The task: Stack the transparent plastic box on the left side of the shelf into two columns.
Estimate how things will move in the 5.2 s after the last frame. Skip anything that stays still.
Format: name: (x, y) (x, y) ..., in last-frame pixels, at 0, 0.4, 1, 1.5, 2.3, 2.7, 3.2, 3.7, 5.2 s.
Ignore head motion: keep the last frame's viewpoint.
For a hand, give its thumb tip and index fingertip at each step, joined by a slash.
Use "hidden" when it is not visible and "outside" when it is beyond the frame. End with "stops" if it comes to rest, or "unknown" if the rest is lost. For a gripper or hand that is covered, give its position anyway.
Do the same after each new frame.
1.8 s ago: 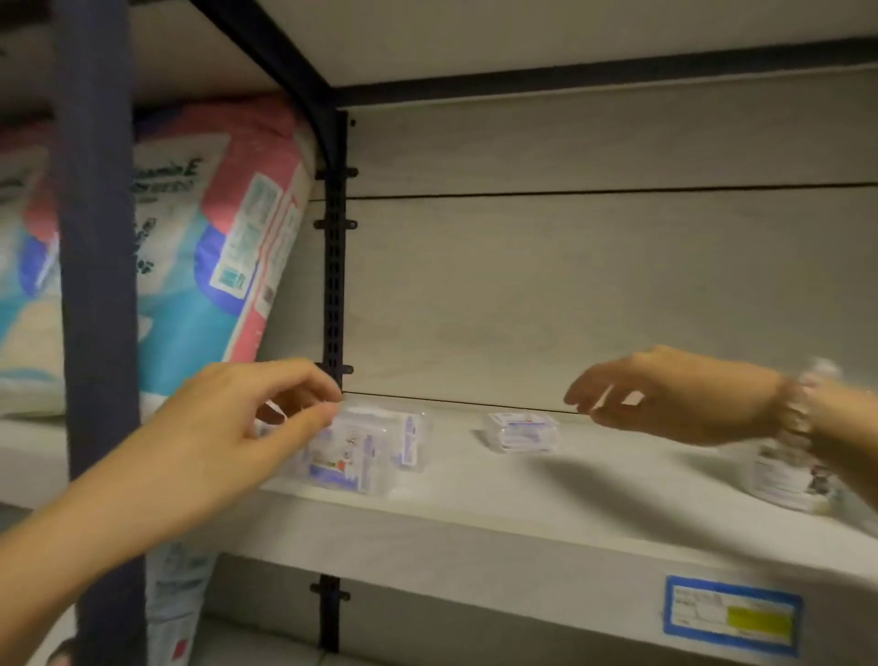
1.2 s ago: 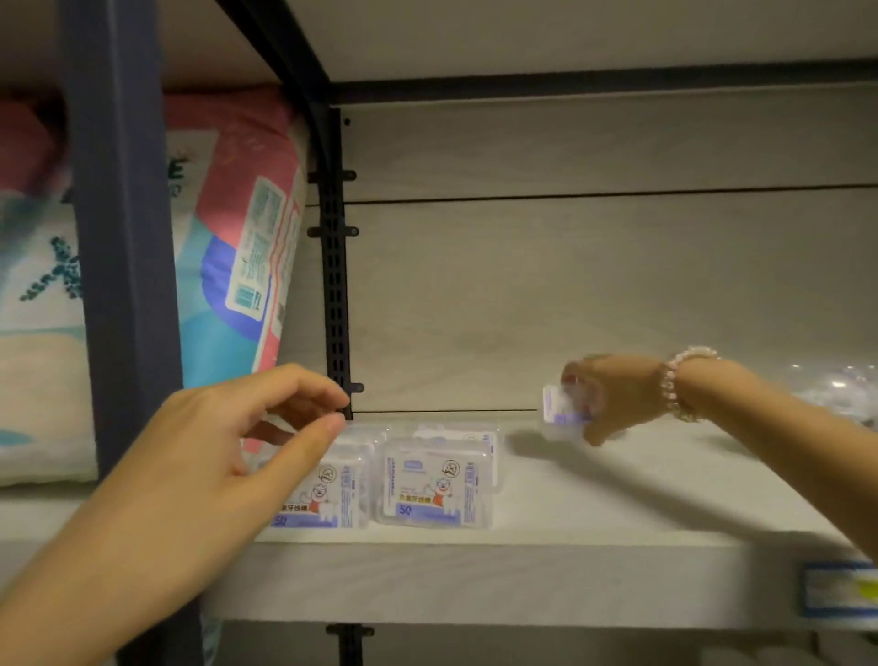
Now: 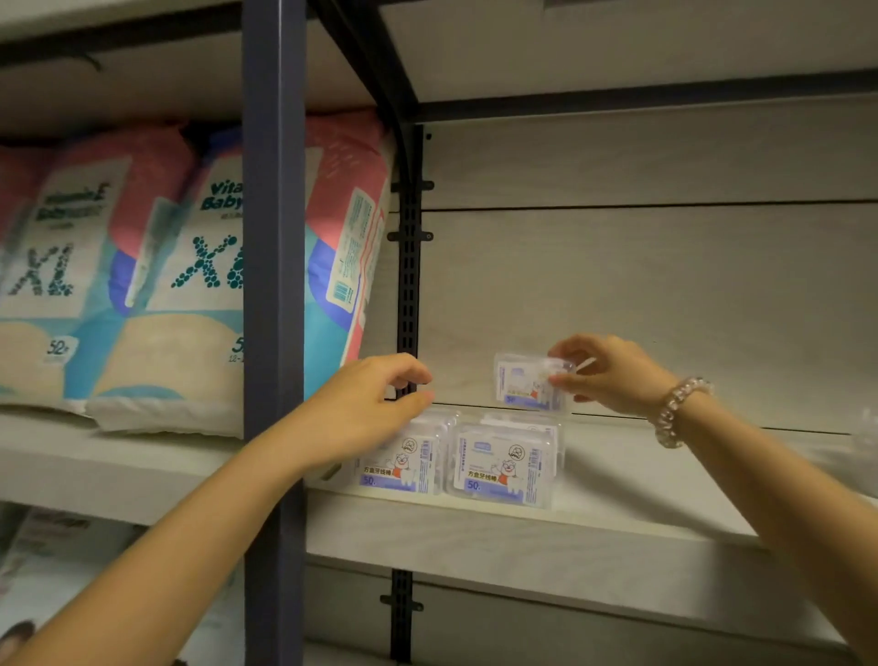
small clear plastic floss box: (532, 383) (521, 414) hidden hidden hidden hidden hidden hidden hidden
row of clear boxes with purple labels: (503, 464) (503, 464) (507, 464) (520, 459) (709, 477) (682, 476) (710, 481) (747, 482) (765, 480)
row of clear boxes with purple labels: (403, 459) (403, 459) (403, 459) (403, 459) (403, 459) (403, 459) (403, 459) (403, 459) (517, 460)
left hand: (435, 388)/(442, 373) (467, 404)/(470, 376) (500, 468)/(504, 427) (510, 464)/(512, 390) (636, 379)/(632, 424) (618, 390)/(616, 418) (699, 474)/(617, 416) (694, 501)/(687, 438) (477, 379)/(495, 424)
right hand: (547, 379)/(547, 357) (545, 413)/(528, 412) (525, 424)/(503, 409) (516, 469)/(501, 401) (760, 378)/(702, 415) (710, 385)/(662, 424) (794, 494)/(695, 420) (833, 527)/(708, 429) (528, 399)/(541, 397)

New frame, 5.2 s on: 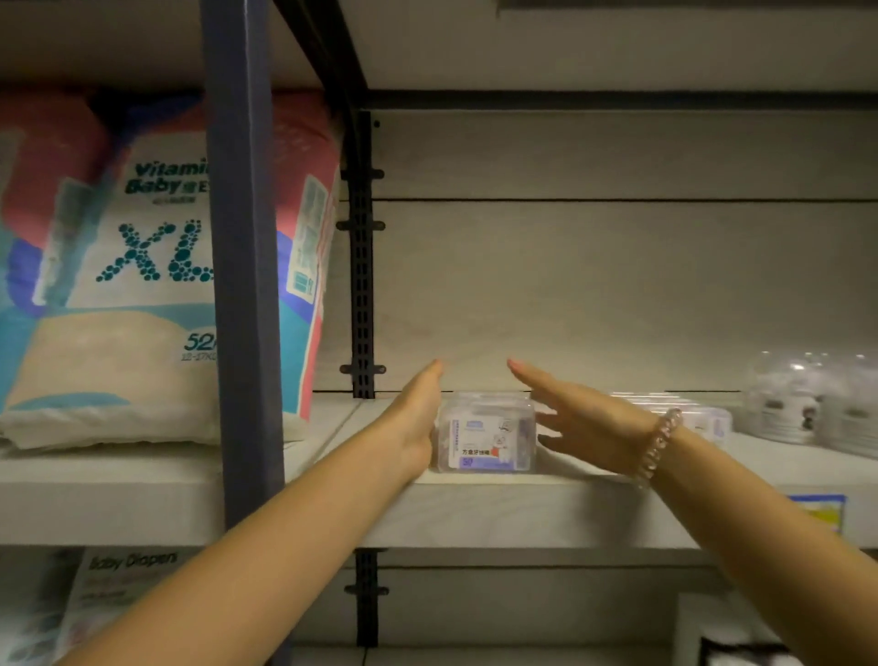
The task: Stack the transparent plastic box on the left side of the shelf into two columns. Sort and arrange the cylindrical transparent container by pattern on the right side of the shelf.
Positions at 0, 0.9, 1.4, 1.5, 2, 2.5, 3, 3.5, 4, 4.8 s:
row of clear boxes with purple labels: (690, 423) (690, 423) (646, 434) (643, 434) (663, 433) (644, 436) (656, 434) (671, 435) stops
row of clear boxes with purple labels: (487, 435) (534, 433) (556, 433) (557, 434) (567, 436) (565, 435) (570, 433) (761, 425) stops
left hand: (445, 363)/(461, 405) (496, 376)/(515, 400) (515, 396)/(535, 406) (519, 397)/(538, 405) (612, 429)/(570, 384) (549, 338)/(524, 367) (537, 380)/(551, 388) (861, 345)/(833, 333) (828, 403)/(802, 358) (835, 413)/(793, 359)
right hand: (502, 378)/(503, 376) (713, 357)/(689, 361) (649, 377)/(623, 406) (645, 378)/(620, 408) (693, 459)/(610, 385) (670, 348)/(638, 362) (647, 382)/(626, 409) outside outside/(838, 356) outside/(813, 354)

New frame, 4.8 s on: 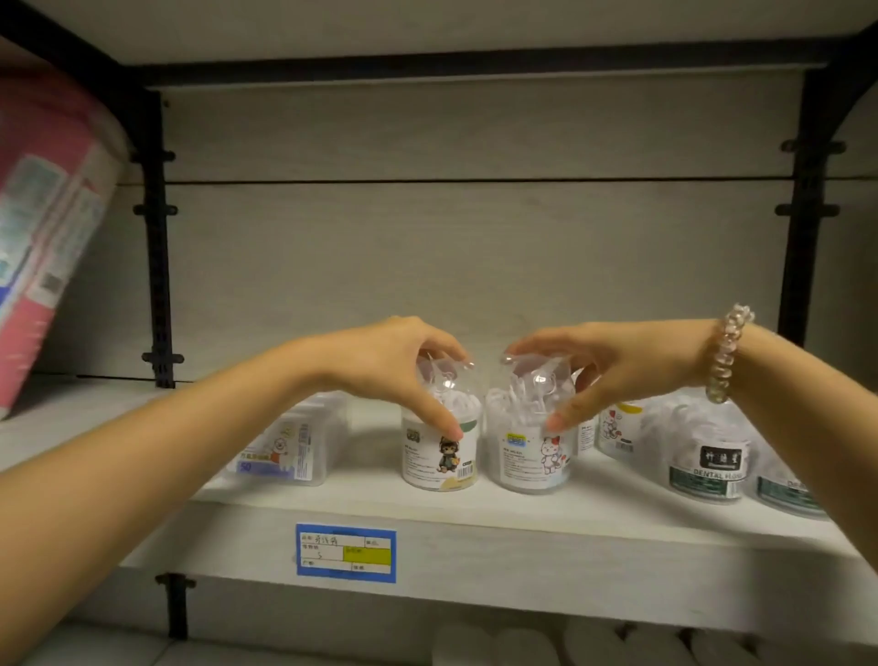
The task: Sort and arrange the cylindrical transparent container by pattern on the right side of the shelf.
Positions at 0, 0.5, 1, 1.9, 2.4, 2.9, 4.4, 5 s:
clear jar with green cartoon figure: (440, 428) (401, 433) (368, 430) stops
clear jar with white cat label: (531, 428) (494, 433) (461, 431) (460, 432) (460, 432) (460, 432) (457, 432) (455, 398)
clear jar with green cartoon figure: hidden (558, 422) (558, 422) (523, 307) (421, 276) (370, 289) (243, 285) (332, 309)
clear jar with white cat label: (624, 427) (624, 427) (624, 427) (624, 427) (624, 427) (607, 384) (359, 355) (359, 355)
left hand: (468, 430)/(484, 363) (421, 405)/(435, 365) (388, 402)/(405, 360) (519, 318)/(513, 266) (444, 283)/(426, 247) (384, 291)/(385, 252) (241, 294)/(279, 244) (324, 304)/(359, 267)
right hand: (539, 429)/(488, 358) (489, 415)/(465, 362) (463, 385)/(443, 356) (481, 293)/(537, 277) (582, 330)/(618, 313) (617, 366)/(634, 349) (441, 418)/(432, 373) (446, 378)/(443, 322)

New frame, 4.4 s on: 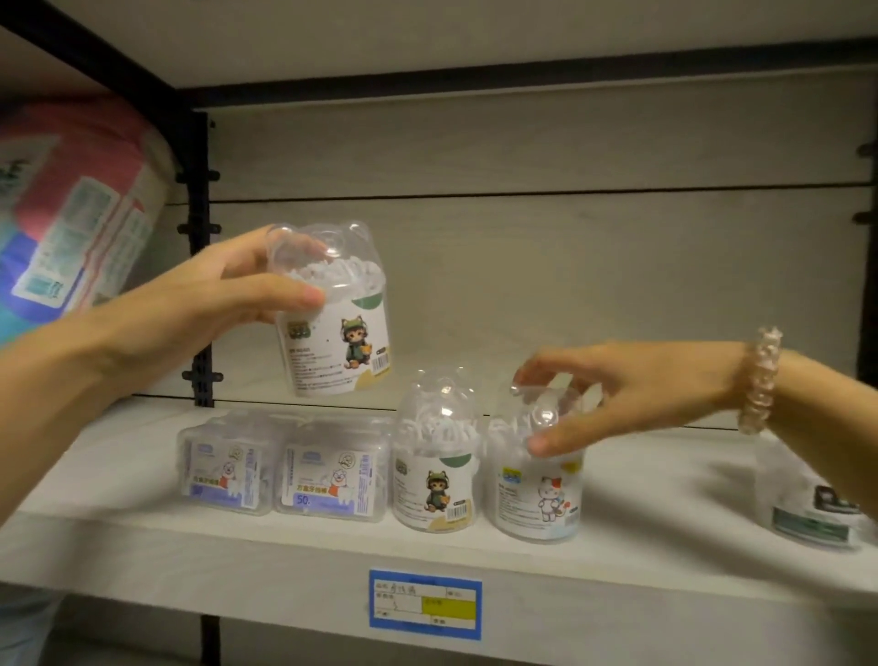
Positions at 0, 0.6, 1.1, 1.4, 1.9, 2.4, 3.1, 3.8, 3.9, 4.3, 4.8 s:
clear jar with white cat label: (536, 466) (518, 423) (524, 425) (524, 425) hidden hidden (535, 386) hidden hidden hidden hidden
clear jar with green cartoon figure: (331, 310) (418, 334) (608, 356) (639, 394) (539, 462) (538, 469) stops
dental floss jar with black-green label: (815, 500) (815, 500) (815, 500) (815, 500) (815, 500) (815, 500) (815, 500) (815, 500) (815, 500) (821, 481) (740, 415)
left hand: (327, 319)/(354, 263) (411, 329)/(436, 287) (583, 353)/(570, 289) (469, 452)/(480, 382) (454, 454)/(460, 376) (468, 412)/(463, 371) (475, 384)/(477, 389) (859, 360)/(773, 355) (870, 406)/(818, 400) (874, 473)/(824, 411) (797, 402)/(740, 339)
right hand: (531, 453)/(505, 400) (511, 403)/(500, 342) (630, 341)/(582, 271) (650, 373)/(619, 303) (529, 453)/(524, 384) (546, 403)/(527, 376) (517, 384)/(503, 372) outside outside outside outside/(865, 390)

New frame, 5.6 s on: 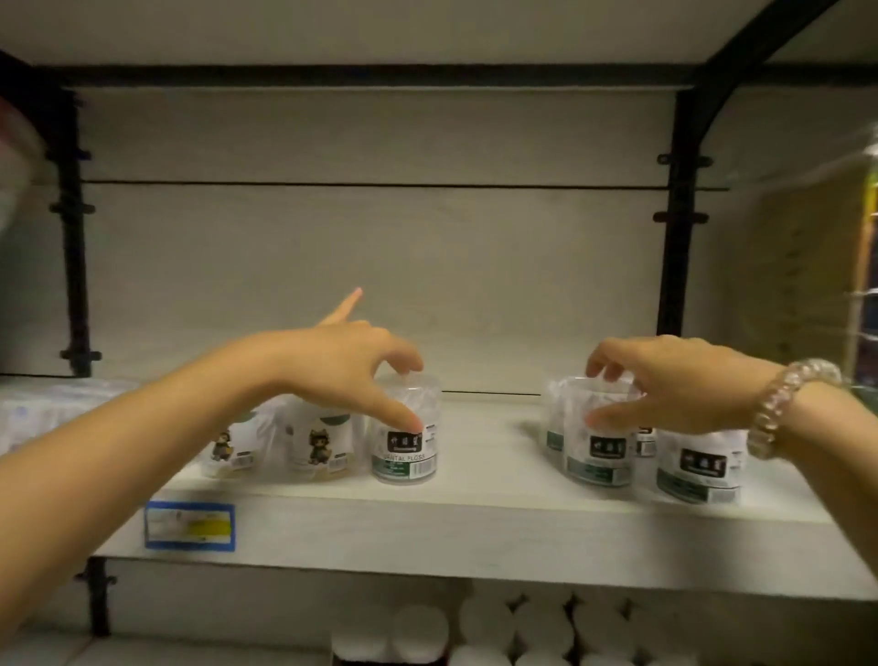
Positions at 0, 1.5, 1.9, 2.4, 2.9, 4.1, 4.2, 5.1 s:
dental floss jar with black-green label: (601, 434) (474, 437) stops
dental floss jar with black-green label: (701, 460) (737, 419) (576, 338) (486, 375) (480, 379) hidden hidden hidden
dental floss jar with black-green label: (557, 417) (568, 416) (443, 326) (416, 376) (405, 373) hidden hidden hidden
dental floss jar with black-green label: hidden (633, 415) (633, 415) (633, 415) (633, 415) (633, 415) (633, 415) (617, 383)
left hand: (428, 410)/(430, 364) (593, 405)/(575, 370) (451, 319)/(459, 294) (419, 383)/(436, 366) (433, 370)/(433, 372) (440, 396)/(442, 359) (494, 360)/(489, 338) (638, 362)/(639, 332)
right hand: (574, 417)/(574, 373) (735, 406)/(719, 353) (557, 322)/(563, 280) (464, 380)/(478, 353) (469, 364)/(461, 365) (519, 415)/(504, 345) (612, 359)/(599, 306) (671, 405)/(674, 362)

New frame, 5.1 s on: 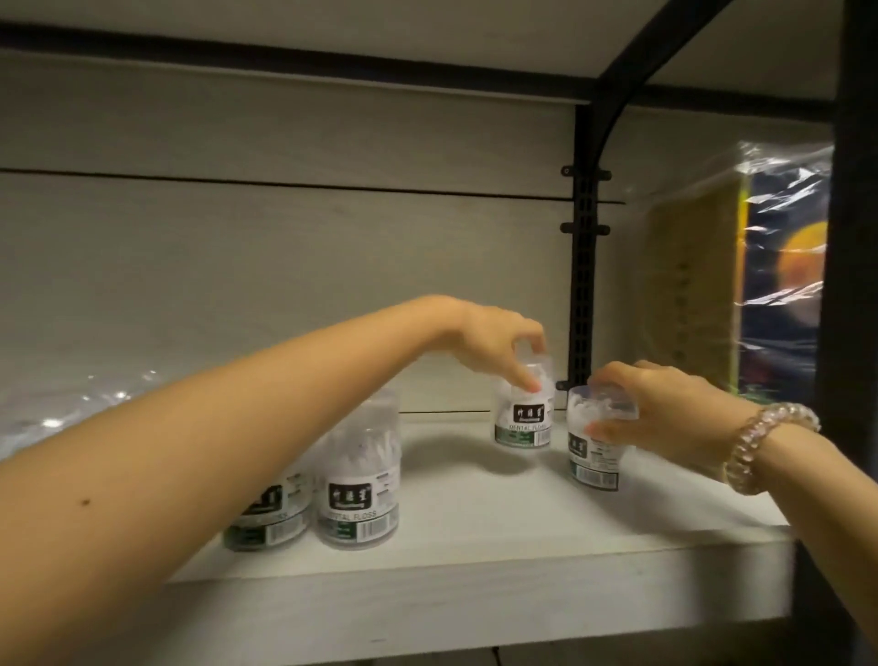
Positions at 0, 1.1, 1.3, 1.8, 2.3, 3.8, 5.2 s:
dental floss jar with black-green label: (523, 402) (305, 384) (302, 391) (295, 396) hidden hidden hidden
dental floss jar with black-green label: (601, 438) (366, 381) (364, 389) (365, 393) hidden hidden hidden
left hand: (542, 379)/(545, 346) (318, 391)/(333, 367) (319, 393)/(329, 379) (317, 384)/(331, 381) (295, 363)/(320, 355) (273, 462)/(313, 393) outside
right hand: (575, 424)/(579, 377) (347, 382)/(352, 351) (352, 390)/(350, 370) (349, 384)/(346, 386) (364, 391)/(357, 380) (328, 466)/(325, 407) unknown

